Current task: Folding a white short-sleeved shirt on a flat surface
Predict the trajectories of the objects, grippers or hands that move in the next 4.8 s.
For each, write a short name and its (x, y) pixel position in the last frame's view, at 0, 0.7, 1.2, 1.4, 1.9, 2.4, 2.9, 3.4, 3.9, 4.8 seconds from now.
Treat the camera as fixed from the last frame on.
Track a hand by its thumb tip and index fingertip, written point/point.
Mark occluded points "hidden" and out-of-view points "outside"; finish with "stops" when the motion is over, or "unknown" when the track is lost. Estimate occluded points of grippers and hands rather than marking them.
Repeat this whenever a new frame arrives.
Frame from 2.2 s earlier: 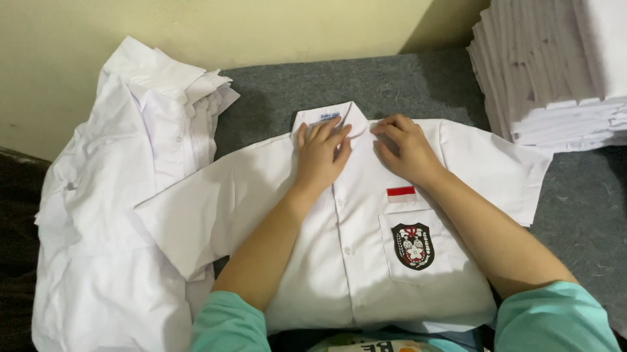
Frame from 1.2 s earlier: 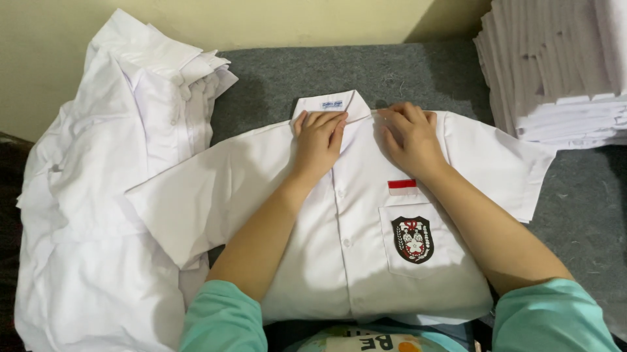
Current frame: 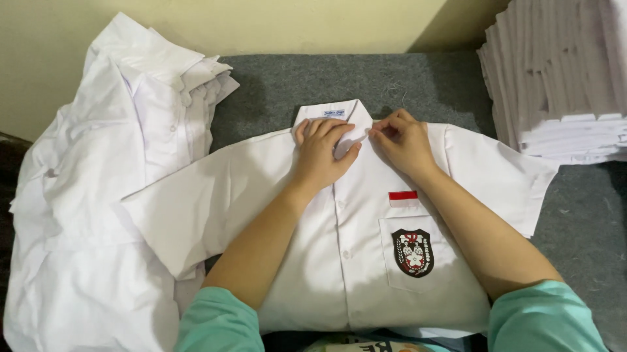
left hand: (360, 147)/(353, 128) (365, 152)/(356, 128) (364, 150)/(355, 129) (363, 150)/(355, 129) (348, 132)/(351, 125) (350, 134)/(350, 125) (369, 168)/(357, 127) (367, 182)/(357, 129) (355, 140)/(355, 132) (356, 160)/(355, 128)
right hand: (374, 135)/(374, 131) (379, 128)/(381, 126) (374, 138)/(375, 135) (369, 146)/(373, 143) (377, 145)/(383, 148) (427, 101)/(425, 97) (439, 91)/(442, 106) (444, 93)/(442, 86) (372, 149)/(349, 154) (405, 108)/(398, 102)

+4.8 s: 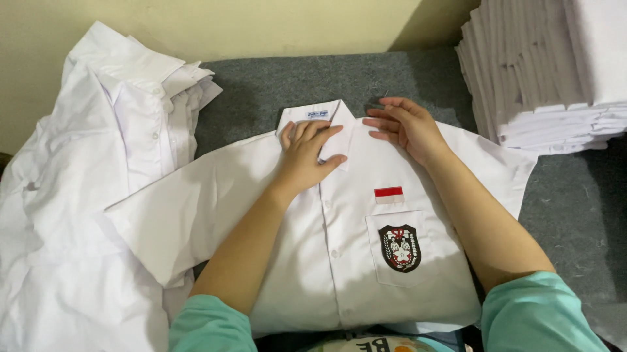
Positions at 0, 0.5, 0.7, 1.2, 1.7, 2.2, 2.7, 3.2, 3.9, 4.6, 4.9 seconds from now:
left hand: (343, 160)/(340, 128) (301, 130)/(298, 116) (289, 133)/(289, 112) (282, 121)/(285, 104) (278, 111)/(288, 112) (292, 119)/(293, 111) (281, 116)/(291, 113) (285, 113)/(291, 109) (285, 112)/(291, 107) (286, 113)/(289, 123) (281, 121)/(286, 130)
right hand: (388, 107)/(381, 101) (335, 170)/(322, 140) (333, 179)/(322, 145) (340, 161)/(333, 139) (352, 137)/(353, 112) (352, 136)/(355, 109) (352, 133)/(354, 110) (355, 132)/(354, 110) (350, 106)/(345, 107) (349, 109)/(346, 108) (346, 118)/(350, 113)

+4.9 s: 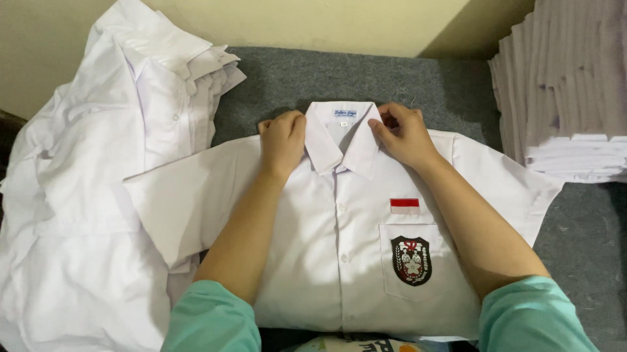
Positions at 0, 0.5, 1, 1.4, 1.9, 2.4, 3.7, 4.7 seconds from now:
left hand: (303, 117)/(307, 125) (311, 114)/(309, 117) (314, 118)/(309, 120) (313, 117)/(307, 120) (310, 120)/(306, 116) (357, 160)/(342, 125) (346, 151)/(341, 151) (353, 148)/(344, 149)
right hand: (371, 121)/(375, 116) (373, 119)/(380, 113) (372, 123)/(378, 118) (371, 119)/(381, 119) (378, 110)/(380, 117) (364, 132)/(368, 128) (367, 130)/(365, 119) (370, 126)/(371, 111)

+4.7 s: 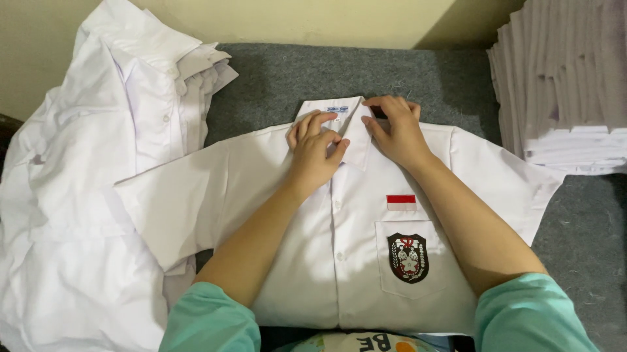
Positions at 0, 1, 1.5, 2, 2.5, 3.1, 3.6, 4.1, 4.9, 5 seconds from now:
left hand: (348, 144)/(339, 145) (351, 145)/(338, 151) (352, 159)/(339, 153) (351, 175)/(339, 155) (346, 144)/(341, 153) (343, 136)/(340, 148) (337, 141)/(340, 147) (341, 143)/(339, 145) (305, 129)/(293, 123) (312, 139)/(299, 127)
right hand: (365, 120)/(366, 106) (367, 115)/(371, 101) (368, 115)/(371, 101) (367, 114)/(372, 101) (359, 160)/(375, 172) (362, 169)/(363, 166) (363, 162)/(365, 162) (365, 156)/(366, 150) (350, 166)/(352, 161) (352, 169)/(352, 163)

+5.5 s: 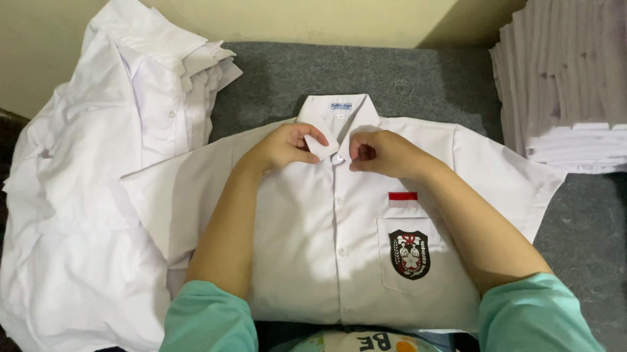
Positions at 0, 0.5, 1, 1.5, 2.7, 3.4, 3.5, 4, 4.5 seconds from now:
left hand: (315, 165)/(324, 142) (316, 168)/(327, 144) (316, 170)/(328, 144) (315, 169)/(325, 142) (316, 160)/(326, 130) (318, 156)/(329, 126) (319, 158)/(331, 127) (319, 163)/(329, 130) (280, 118)/(280, 107)
right hand: (357, 169)/(355, 159) (357, 161)/(355, 154) (362, 170)/(359, 155) (368, 150)/(375, 154) (366, 150)/(351, 136) (362, 152)/(346, 148) (361, 155)/(345, 150) (361, 167)/(350, 158) (367, 178)/(367, 184)

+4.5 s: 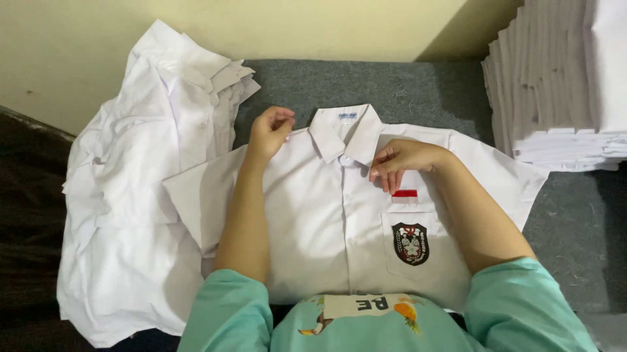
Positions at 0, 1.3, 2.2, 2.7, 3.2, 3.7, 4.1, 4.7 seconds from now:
left hand: (293, 124)/(293, 115) (312, 128)/(312, 123) (310, 131)/(311, 123) (310, 126)/(311, 121) (307, 120)/(307, 118) (308, 119)/(310, 121) (308, 117)/(308, 121) (302, 117)/(306, 121)
right hand: (371, 175)/(371, 180) (385, 130)/(384, 126) (383, 134)/(379, 123) (382, 128)/(381, 121) (384, 123)/(382, 120) (388, 117)/(383, 119) (388, 120)/(385, 124) (387, 116)/(390, 120)

